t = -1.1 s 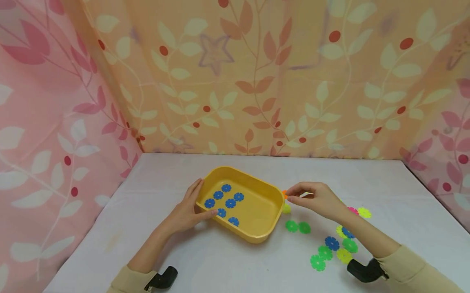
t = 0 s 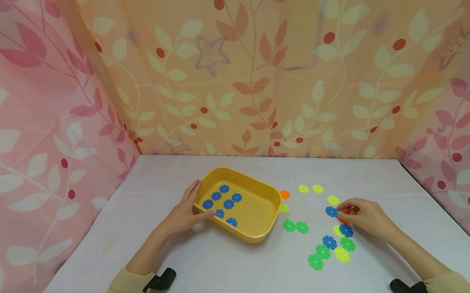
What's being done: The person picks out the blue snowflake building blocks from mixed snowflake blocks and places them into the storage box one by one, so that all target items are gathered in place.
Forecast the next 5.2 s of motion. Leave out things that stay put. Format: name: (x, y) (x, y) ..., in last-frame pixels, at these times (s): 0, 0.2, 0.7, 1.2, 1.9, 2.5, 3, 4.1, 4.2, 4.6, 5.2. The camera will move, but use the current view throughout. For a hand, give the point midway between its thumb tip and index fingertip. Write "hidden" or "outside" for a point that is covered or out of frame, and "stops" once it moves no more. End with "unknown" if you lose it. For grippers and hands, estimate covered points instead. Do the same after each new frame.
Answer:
blue snowflake block: (331, 212) (330, 212) (329, 211) (317, 206) (255, 203) (241, 215) stops
right hand: (338, 216) (336, 216) (335, 215) (323, 210) (261, 207) (244, 215) (243, 213) (319, 221) (325, 227) (335, 241) (336, 243)

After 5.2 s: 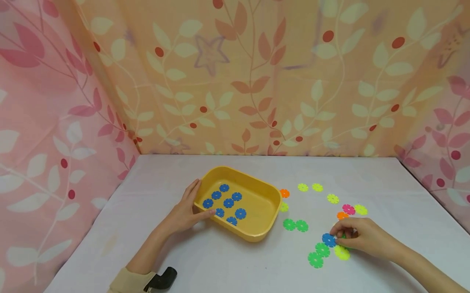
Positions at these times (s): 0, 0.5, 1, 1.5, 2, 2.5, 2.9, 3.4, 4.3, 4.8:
blue snowflake block: (329, 240) (325, 237) (297, 214) (257, 203) (248, 205) stops
right hand: (335, 241) (332, 240) (303, 217) (263, 206) (250, 206) (250, 205) (252, 201) (288, 195) (351, 226) (352, 230)

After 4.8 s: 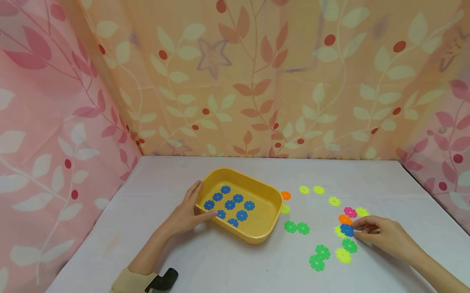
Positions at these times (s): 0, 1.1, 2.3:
blue snowflake block: (347, 230) (320, 214) (252, 227)
right hand: (354, 232) (327, 218) (254, 226)

